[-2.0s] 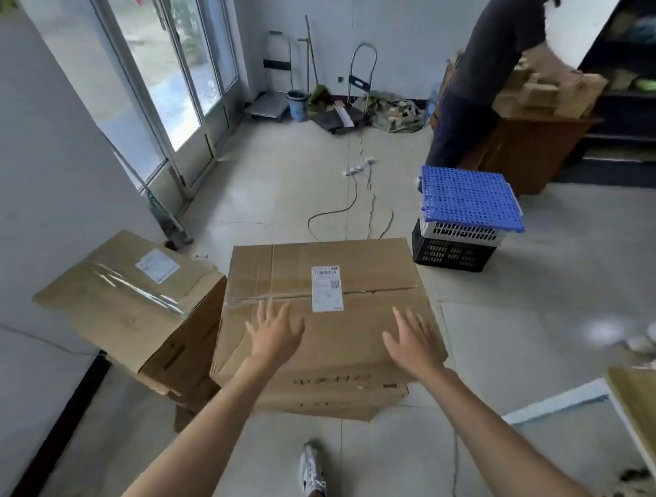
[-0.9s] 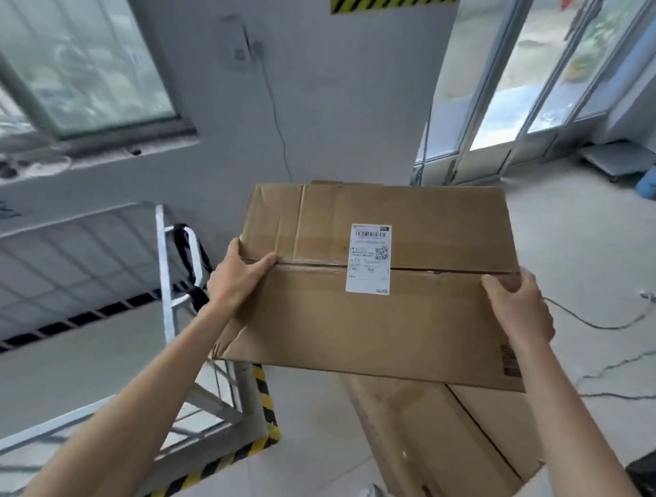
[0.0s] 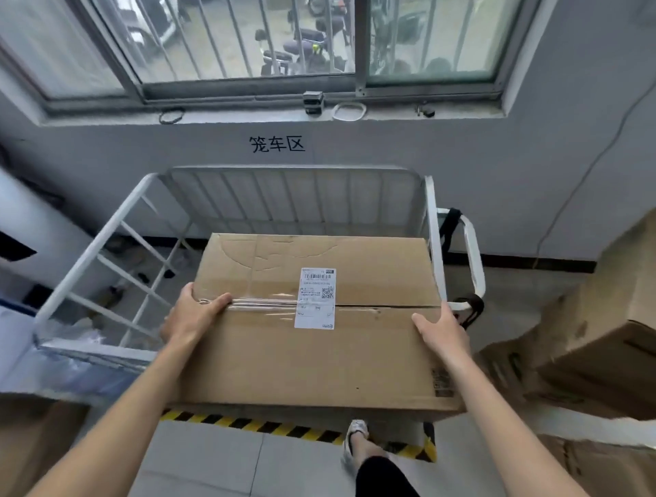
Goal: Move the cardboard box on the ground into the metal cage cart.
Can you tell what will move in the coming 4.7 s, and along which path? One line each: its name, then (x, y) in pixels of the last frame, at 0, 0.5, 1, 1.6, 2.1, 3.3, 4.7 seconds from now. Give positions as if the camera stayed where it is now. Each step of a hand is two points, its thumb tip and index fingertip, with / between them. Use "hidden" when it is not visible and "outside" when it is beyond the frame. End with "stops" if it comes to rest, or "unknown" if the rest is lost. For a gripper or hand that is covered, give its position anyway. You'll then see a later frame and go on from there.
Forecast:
large cardboard box with white label: (318, 316) (339, 271) (341, 311) (348, 298) (355, 268) (350, 251) (350, 251)
cardboard box with brown tape and yellow-marked label: (605, 469) (605, 469) (605, 469) (605, 469) (605, 469) (605, 469) outside
left hand: (230, 291)/(203, 286) (290, 261)/(273, 254) (306, 307)/(296, 300) (329, 334)/(326, 312) (331, 290)/(335, 279) outside outside
right hand: (415, 311)/(439, 298) (397, 273)/(416, 270) (384, 323)/(402, 318) (368, 335)/(382, 318) (377, 297)/(388, 287) outside outside

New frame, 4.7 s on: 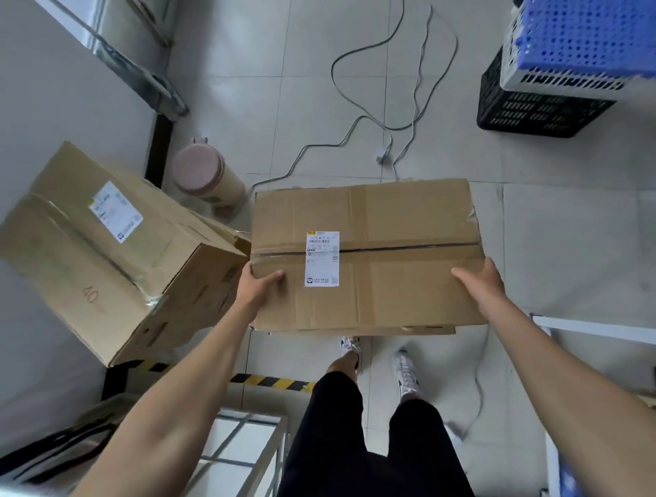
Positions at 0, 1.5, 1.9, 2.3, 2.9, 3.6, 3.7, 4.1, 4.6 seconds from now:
cardboard box with brown tape and yellow-marked label: (366, 254) outside outside outside outside (229, 479) (223, 484) (225, 477) (225, 477)
left hand: (284, 274)/(263, 266) outside outside outside outside outside outside outside outside
right hand: (452, 270)/(481, 263) outside outside outside (202, 488)/(197, 458) (223, 459)/(213, 438) (216, 472)/(203, 452) outside outside

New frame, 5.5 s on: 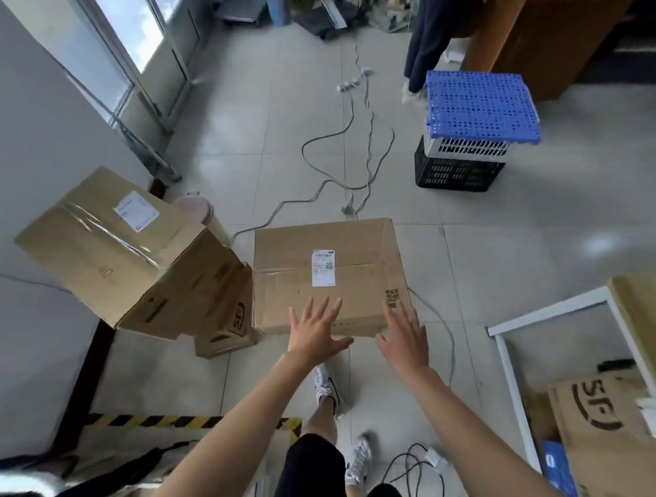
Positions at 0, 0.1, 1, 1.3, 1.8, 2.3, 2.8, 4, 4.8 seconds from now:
cardboard box with clear tape and red-stamped label: (328, 275) (328, 275) (328, 273) (339, 267) (344, 185) (206, 249) outside outside outside
left hand: (353, 338)/(338, 295) (348, 327)/(334, 291) (288, 285)/(251, 270) (296, 281)/(260, 272) (288, 209)/(234, 198) (107, 351)/outside outside outside outside
right hand: (380, 332)/(389, 298) (376, 319)/(383, 289) (378, 277)/(397, 255) (393, 265)/(410, 244) (416, 179)/(433, 149) (305, 198)/(311, 150) outside/(120, 437) outside outside

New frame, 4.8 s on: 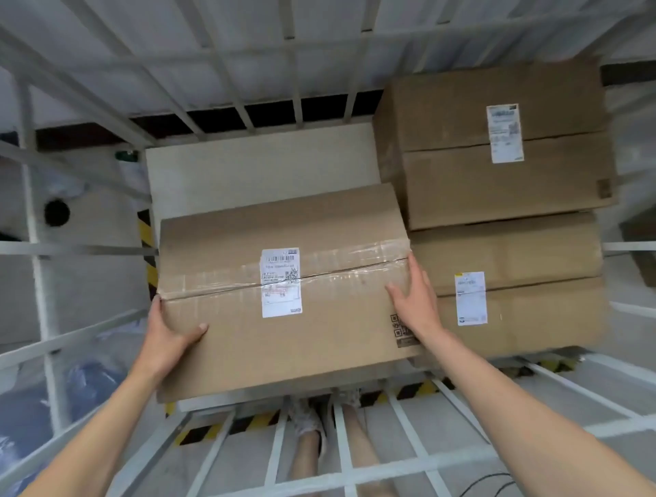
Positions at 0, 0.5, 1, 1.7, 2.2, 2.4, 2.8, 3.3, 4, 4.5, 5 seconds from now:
cardboard box with clear tape and red-stamped label: (287, 292) (292, 290) (286, 179) (302, 161) stops
left hand: (208, 329)/(166, 297) (280, 365)/(259, 315) (271, 250)/(258, 202) (326, 283)/(325, 233) outside unknown
right hand: (389, 286)/(409, 255) (350, 357)/(364, 309) (343, 246)/(353, 197) (389, 288)/(407, 225) outside unknown

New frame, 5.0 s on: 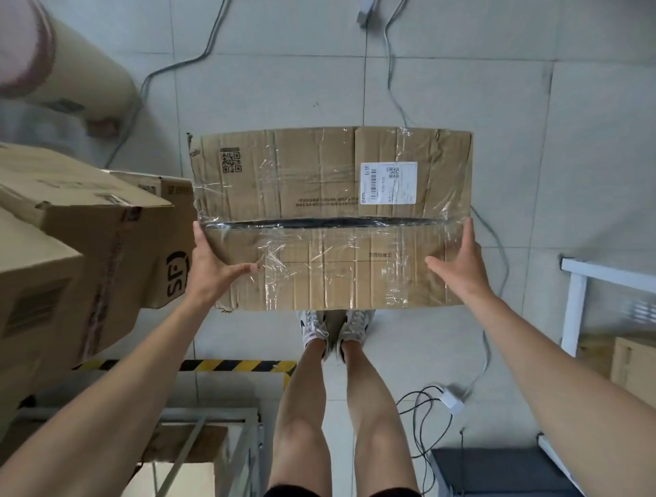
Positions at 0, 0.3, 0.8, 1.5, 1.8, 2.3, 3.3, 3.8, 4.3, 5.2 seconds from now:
crumpled, heavily taped SF cardboard box: (333, 219) (358, 214) (486, 269) hidden outside outside outside outside outside outside
left hand: (263, 268)/(198, 221) (269, 267)/(205, 210) outside/(185, 429) unknown
right hand: (427, 261)/(470, 217) (472, 263)/(526, 217) outside unknown

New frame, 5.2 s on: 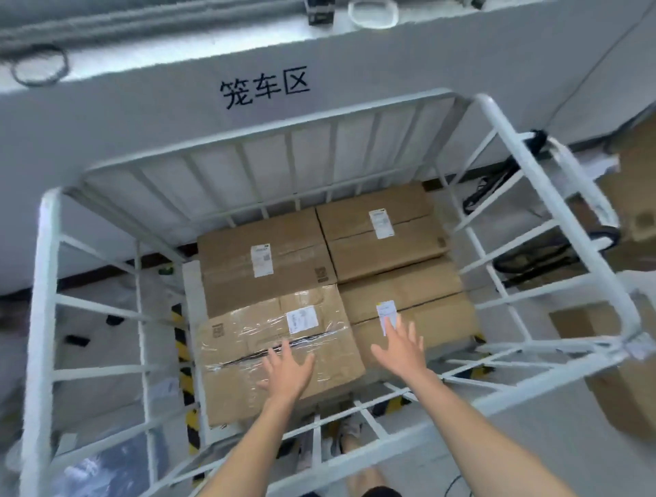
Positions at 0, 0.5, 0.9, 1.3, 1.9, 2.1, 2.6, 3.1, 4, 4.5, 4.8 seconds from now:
flat cardboard box with corner QR code: (610, 369) (610, 369) (610, 369) (610, 369) (610, 369) (610, 369) (610, 369) (611, 363) outside outside outside
left hand: (313, 352)/(284, 337) (615, 435)/(595, 375) outside outside outside outside (654, 354)/(649, 329) (637, 329)/(618, 306) outside outside outside
right hand: (373, 345)/(387, 315) (607, 440)/(655, 422) outside outside outside outside outside outside outside outside outside

